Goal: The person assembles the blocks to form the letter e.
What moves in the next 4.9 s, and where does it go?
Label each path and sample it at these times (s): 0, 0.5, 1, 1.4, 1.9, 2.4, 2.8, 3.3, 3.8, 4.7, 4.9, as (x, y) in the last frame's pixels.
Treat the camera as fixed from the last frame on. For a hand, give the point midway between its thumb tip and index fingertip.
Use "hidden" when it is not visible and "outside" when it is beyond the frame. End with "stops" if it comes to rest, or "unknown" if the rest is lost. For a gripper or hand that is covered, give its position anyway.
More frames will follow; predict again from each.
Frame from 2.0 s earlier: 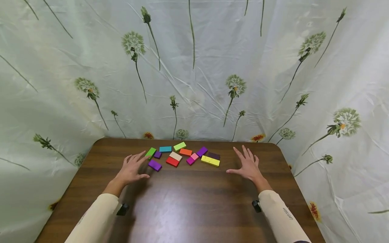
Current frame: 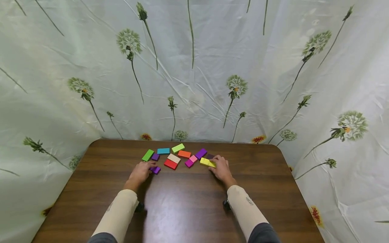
long yellow block: (208, 163) (208, 163) (208, 162) (208, 163) (202, 170) (190, 184) (187, 188) stops
purple block: (155, 169) (156, 168) (155, 168) (156, 169) (156, 169) (156, 169) (156, 169) (156, 169) (156, 170) (164, 183) (166, 185)
left hand: (152, 170) (151, 169) (151, 169) (152, 169) (151, 169) (151, 170) (150, 169) (151, 169) (150, 170) (162, 184) (165, 187)
right hand: (208, 166) (208, 165) (208, 164) (208, 164) (202, 172) (189, 186) (186, 190) stops

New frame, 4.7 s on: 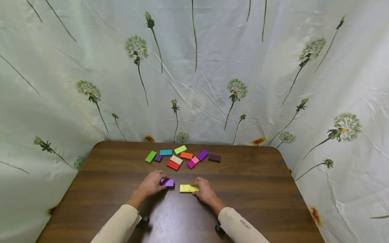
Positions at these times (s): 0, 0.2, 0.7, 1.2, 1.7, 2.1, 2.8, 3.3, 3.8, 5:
purple block: (167, 183) (169, 185) (172, 188) stops
left hand: (165, 184) (168, 187) (171, 190) stops
right hand: (189, 190) (189, 190) (189, 190) (189, 190) (189, 190) (189, 190) (189, 190) (189, 191) (197, 181) (210, 159)

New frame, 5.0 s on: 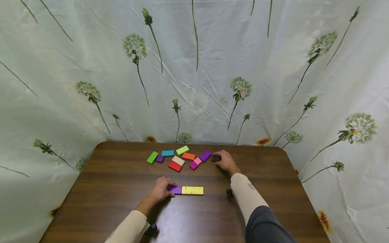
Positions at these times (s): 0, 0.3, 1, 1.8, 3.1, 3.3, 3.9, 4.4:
dark brown block: (216, 158) (216, 158) (217, 157) (212, 169) (203, 176) stops
right hand: (213, 160) (214, 159) (213, 159) (209, 171) (198, 179) stops

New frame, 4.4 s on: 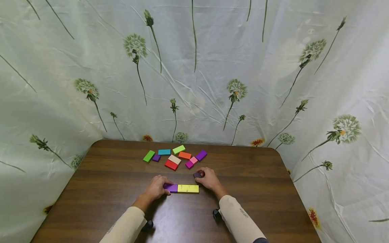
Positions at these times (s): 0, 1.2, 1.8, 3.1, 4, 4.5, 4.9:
red block: (171, 165) (171, 165) (171, 165) (171, 168) (183, 169) (187, 168) (188, 169)
right hand: (194, 177) (194, 176) (190, 169) (171, 169) (183, 171) (187, 170) (188, 171)

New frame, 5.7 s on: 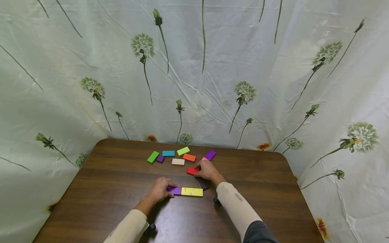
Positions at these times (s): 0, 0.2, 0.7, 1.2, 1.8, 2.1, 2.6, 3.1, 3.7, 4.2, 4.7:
beige wooden block: (178, 161) (178, 161) (178, 161) (178, 161) (177, 163) (177, 166) (178, 168) stops
right hand: (193, 173) (193, 174) (192, 172) (180, 166) (178, 166) (178, 168) (179, 170) (180, 170) (180, 171) (182, 171) (188, 189)

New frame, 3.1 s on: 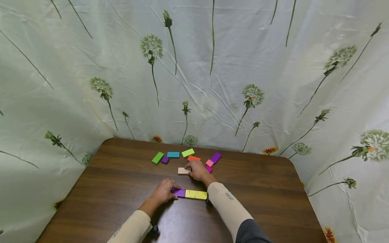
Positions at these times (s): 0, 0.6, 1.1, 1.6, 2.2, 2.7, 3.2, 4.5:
left hand: (177, 196) (177, 196) (177, 196) (178, 196) (177, 195) (177, 195) (178, 193) (157, 163)
right hand: (184, 172) (184, 173) (186, 173) (192, 192) (190, 197) stops

